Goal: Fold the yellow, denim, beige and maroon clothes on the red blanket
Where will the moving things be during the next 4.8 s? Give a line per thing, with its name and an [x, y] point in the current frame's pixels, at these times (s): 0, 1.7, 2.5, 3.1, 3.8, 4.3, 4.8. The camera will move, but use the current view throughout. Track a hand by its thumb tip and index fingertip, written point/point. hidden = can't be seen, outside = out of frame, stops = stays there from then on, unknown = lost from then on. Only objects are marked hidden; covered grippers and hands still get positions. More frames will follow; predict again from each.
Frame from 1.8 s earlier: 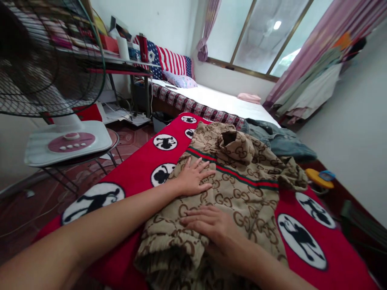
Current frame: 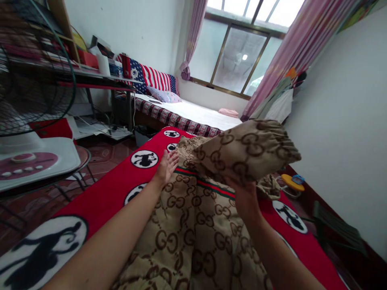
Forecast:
beige monogram jacket: [197, 213] [201, 196] [206, 198] [201, 199] [208, 200] stops
left hand: [166, 151]/[177, 151] [191, 141]/[188, 135] [172, 162]/[168, 157] [158, 158]/[159, 159] [195, 166]/[190, 156] [188, 151]/[182, 143] [188, 173]/[183, 160]
right hand: [227, 181]/[227, 172] [183, 210]/[180, 193] [162, 268]/[163, 235] [163, 262]/[154, 254] [150, 266]/[152, 246] [165, 242]/[161, 213] [160, 237]/[156, 217]

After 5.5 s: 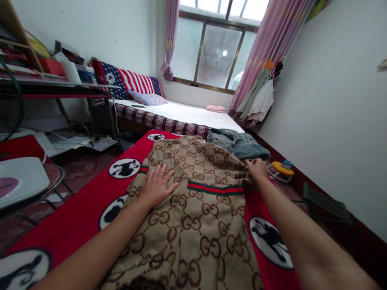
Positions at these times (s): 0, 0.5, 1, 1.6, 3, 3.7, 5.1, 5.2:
beige monogram jacket: [187, 205] [188, 207] [189, 210] [180, 217] [173, 208] [174, 195] [173, 215] [171, 220]
right hand: [248, 162]/[253, 160] [300, 179]/[289, 169] [291, 154]/[277, 150] [234, 240]/[219, 233] [205, 284]/[185, 280] [205, 149]/[203, 142] [214, 213]/[203, 208] [209, 228]/[196, 227]

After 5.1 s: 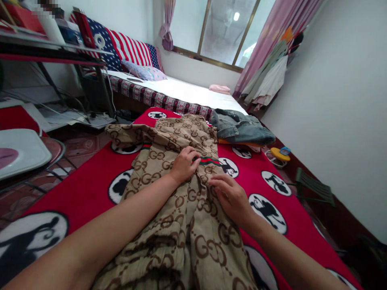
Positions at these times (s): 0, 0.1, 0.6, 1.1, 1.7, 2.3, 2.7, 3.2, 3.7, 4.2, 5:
beige monogram jacket: [178, 189] [177, 193] [177, 192] [172, 192] [175, 198] [170, 196] [170, 195] [166, 188] [169, 188] [177, 191] [176, 184]
left hand: [200, 160]/[199, 159] [197, 163]/[195, 165] [171, 160]/[170, 161] [156, 156]/[153, 155] [176, 197]/[185, 199] [183, 202]/[193, 196] [191, 188]/[197, 189] [170, 160]/[170, 163] [152, 123]/[134, 107] [167, 147]/[180, 135] [200, 222]/[210, 189]
right hand: [219, 188]/[208, 184] [214, 200]/[203, 200] [210, 220]/[193, 215] [198, 219]/[195, 221] [213, 211]/[206, 212] [189, 244]/[179, 245] [202, 265]/[187, 266] [187, 177]/[189, 162] [188, 177]/[190, 163] [227, 161]/[219, 157] [219, 154]/[216, 141]

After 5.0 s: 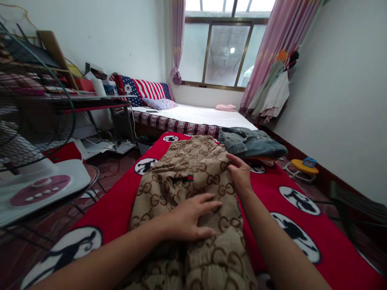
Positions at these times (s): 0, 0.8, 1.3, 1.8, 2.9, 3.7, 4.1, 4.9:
beige monogram jacket: [189, 201] [184, 200] [186, 200] [185, 194] [187, 199] [191, 200] [190, 193] [193, 189]
left hand: [213, 238]/[221, 205] [159, 167]/[153, 172] [172, 181]/[167, 168] [177, 148]/[176, 143] [174, 225]/[175, 211] [200, 180]/[200, 165] [200, 185]/[205, 177] [194, 181]/[194, 165]
right hand: [227, 170]/[224, 158] [193, 180]/[191, 175] [200, 164]/[193, 160] [193, 166]/[197, 154] [199, 162]/[195, 161] [214, 169]/[212, 160] [216, 154]/[210, 149] [217, 151]/[218, 147]

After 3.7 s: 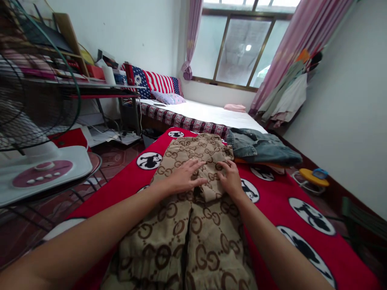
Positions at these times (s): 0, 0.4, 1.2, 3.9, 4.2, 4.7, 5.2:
beige monogram jacket: [192, 201] [192, 195] [195, 191] [196, 153] [200, 171] [198, 167] [195, 171]
left hand: [205, 182]/[205, 165] [204, 188]/[210, 179] [198, 181]/[199, 164] [176, 138]/[168, 125] [183, 167]/[179, 157] [199, 156]/[198, 147] [192, 153]/[181, 143]
right hand: [220, 171]/[219, 162] [223, 155]/[217, 149] [224, 152]/[225, 147] [234, 158]/[239, 152] [225, 176]/[227, 167] [227, 160]/[228, 154] [224, 162]/[237, 161]

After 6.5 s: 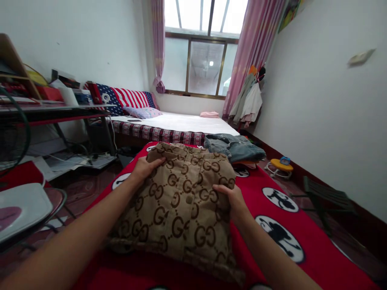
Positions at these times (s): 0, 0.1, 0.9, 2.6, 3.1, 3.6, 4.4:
beige monogram jacket: [181, 205] [188, 210] [187, 225] hidden [233, 147] [231, 146] [175, 191]
left hand: [167, 159]/[161, 158] [180, 153]/[174, 151] [186, 184]/[186, 173] [168, 181]/[166, 178] [168, 182]/[167, 179] [168, 181]/[167, 177] [154, 173]/[142, 166]
right hand: [215, 186]/[214, 179] [228, 209]/[223, 194] [217, 208]/[222, 191] unknown

